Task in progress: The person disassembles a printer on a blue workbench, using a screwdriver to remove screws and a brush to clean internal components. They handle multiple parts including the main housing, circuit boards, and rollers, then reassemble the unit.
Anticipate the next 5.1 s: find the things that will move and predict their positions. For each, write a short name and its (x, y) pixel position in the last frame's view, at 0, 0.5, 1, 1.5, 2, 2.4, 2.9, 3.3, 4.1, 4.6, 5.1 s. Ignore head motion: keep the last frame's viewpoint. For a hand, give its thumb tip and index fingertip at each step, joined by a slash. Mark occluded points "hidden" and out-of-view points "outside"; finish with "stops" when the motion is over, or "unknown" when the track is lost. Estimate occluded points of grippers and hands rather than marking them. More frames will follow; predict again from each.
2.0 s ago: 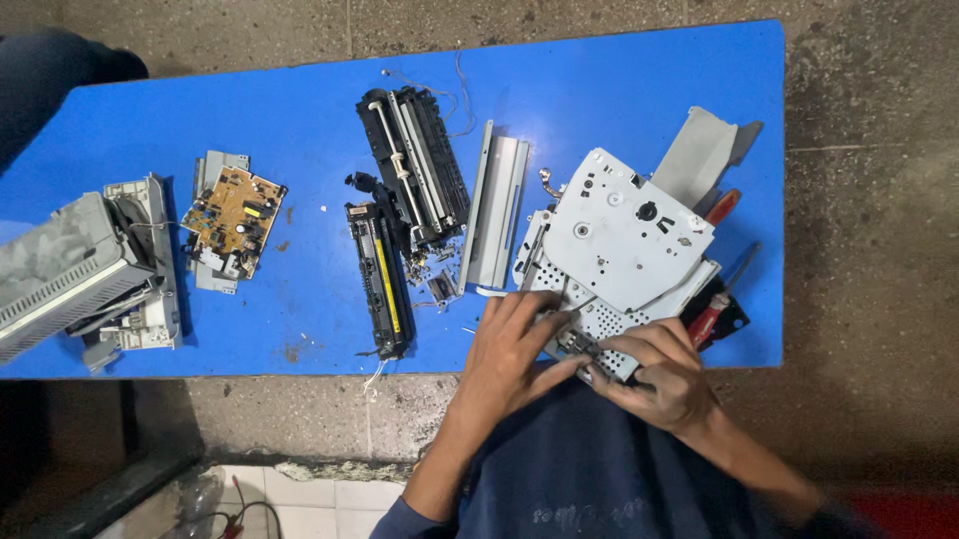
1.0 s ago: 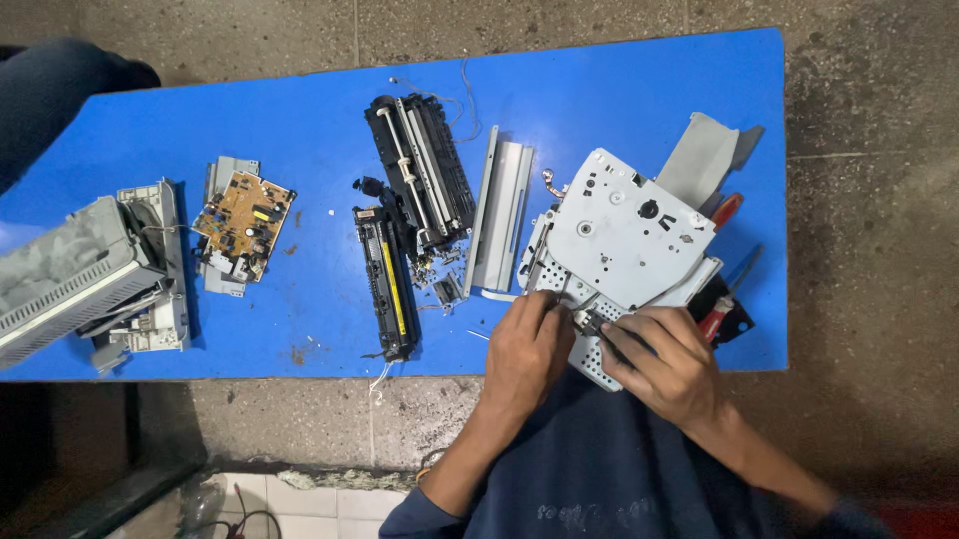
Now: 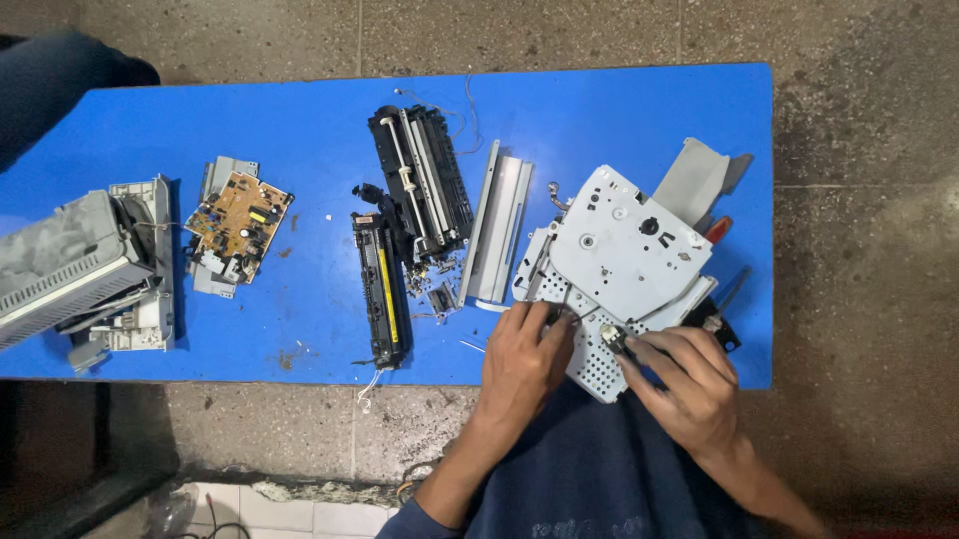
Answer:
small black printer part with white end: (619, 341) (673, 350) (659, 345) (615, 341) (584, 337) (578, 336) (578, 331) (578, 334) (586, 340) (590, 343) (616, 337)
right hand: (621, 358)/(634, 343) (694, 359)/(683, 337) (681, 353)/(670, 331) (618, 354)/(633, 335) (592, 351)/(604, 340) (584, 351)/(592, 341) (585, 348)/(590, 334) (592, 354)/(596, 338) (593, 359)/(603, 341) (593, 356)/(602, 336) (625, 351)/(634, 333)

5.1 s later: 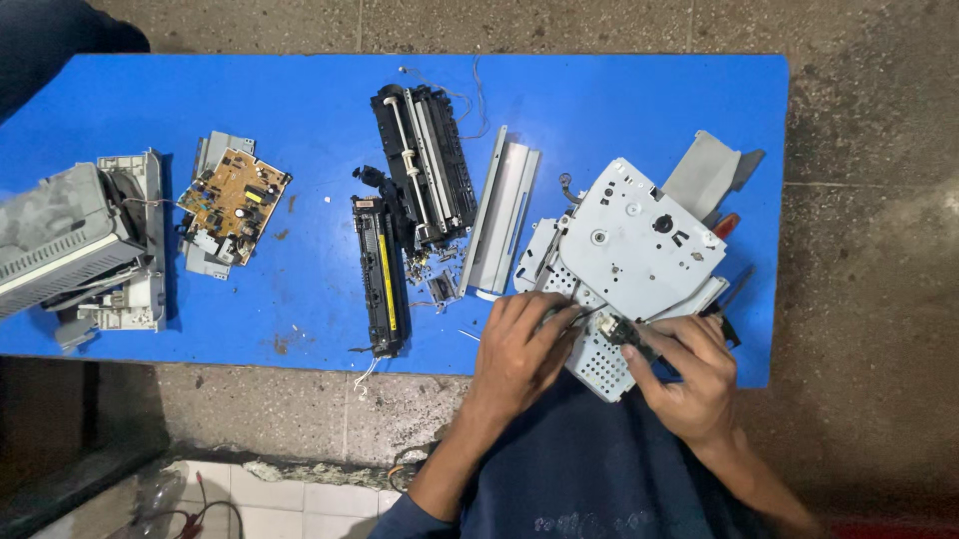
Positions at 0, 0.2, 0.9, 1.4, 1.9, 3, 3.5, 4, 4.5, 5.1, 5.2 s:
small black printer part with white end: (619, 331) (612, 338) (583, 351) (584, 349) (600, 372) (601, 371) (613, 367) hidden hidden hidden hidden
left hand: (573, 337)/(575, 304) (557, 334)/(555, 308) (557, 344)/(546, 322) (574, 365)/(559, 331) (580, 393)/(572, 377) (573, 370)/(570, 345) (606, 403)/(602, 389) (526, 299)/(542, 276) (535, 337)/(557, 289) (535, 344)/(562, 316) (532, 344)/(560, 313)
right hand: (628, 345)/(638, 327) (620, 354)/(631, 337) (591, 374)/(603, 353) (589, 369)/(600, 350) (610, 391)/(613, 356) (597, 392)/(614, 355) (613, 392)/(616, 353) (638, 369)/(628, 357) (581, 396)/(585, 341) (580, 395)/(567, 341) (580, 397)/(565, 343)

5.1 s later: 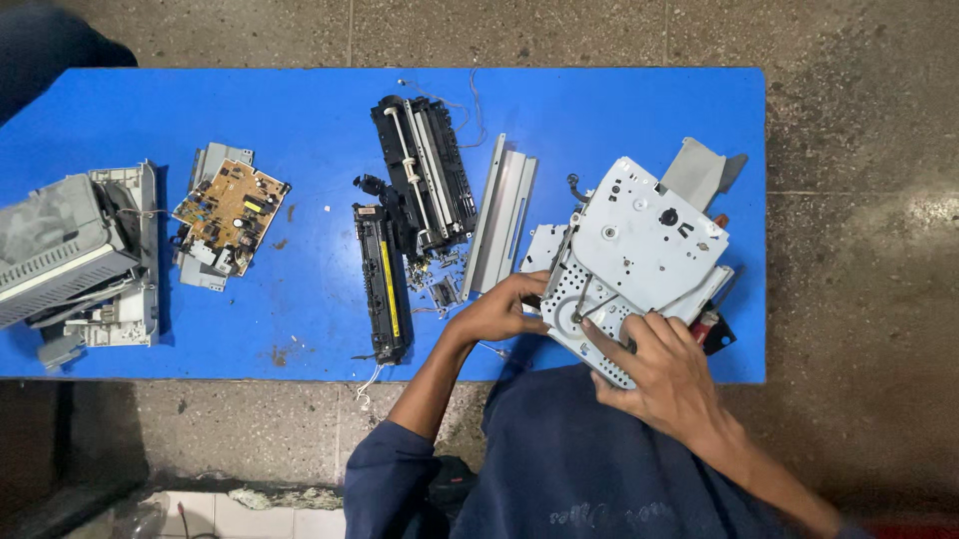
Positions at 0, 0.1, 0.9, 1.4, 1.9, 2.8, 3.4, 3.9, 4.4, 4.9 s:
red-handled screwdriver: (709, 319) (709, 319) (709, 319) hidden hidden (735, 316) (766, 423) (787, 438) (758, 456) (742, 487)
tiny metal fastener: hidden hidden hidden hidden hidden hidden (673, 430) (716, 435) (684, 458) (677, 461)
left hand: (548, 336)/(574, 306) (545, 336)/(572, 304) (492, 343)/(476, 327) (476, 346)/(452, 341) (471, 347)/(464, 333) (486, 356)/(478, 352) (663, 424)/(660, 411) (711, 438)/(701, 423) (685, 457)/(679, 450) (676, 460)/(673, 451)
right hand: (598, 378)/(584, 325) (598, 381)/(583, 327) (645, 345)/(651, 321) (668, 335)/(666, 309) (689, 360)/(671, 346) (762, 325)/(786, 310) (833, 452)/(781, 415) (843, 472)/(811, 436) (811, 493)/(784, 461) (777, 530)/(764, 494)

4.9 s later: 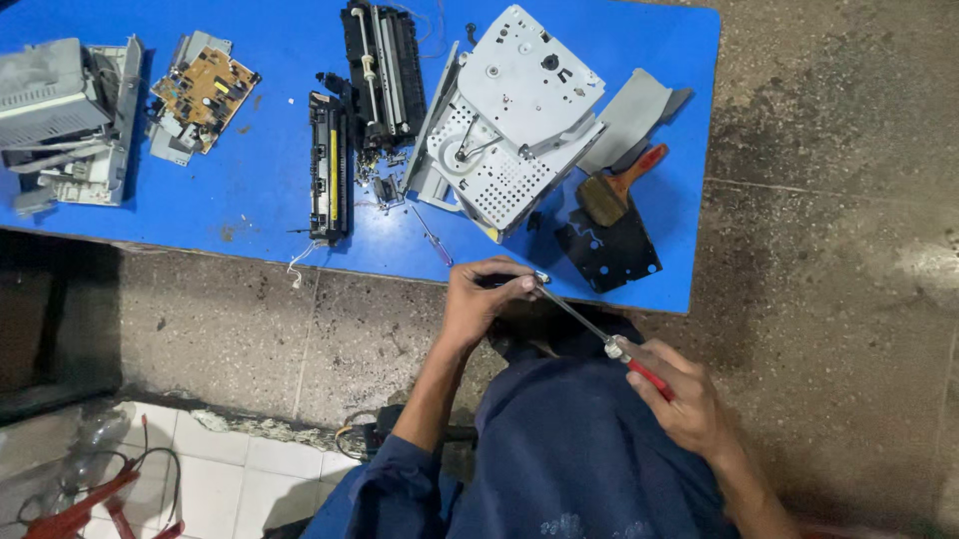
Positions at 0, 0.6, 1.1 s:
red-handled screwdriver: (614, 346) (653, 343) (674, 324)
tiny metal fastener: (535, 284) (567, 313) hidden
left hand: (533, 282)/(534, 277) (564, 314)/(567, 299) (493, 246)/(474, 234)
right hand: (630, 373)/(621, 336) (677, 369)/(658, 333) (704, 348)/(689, 316)

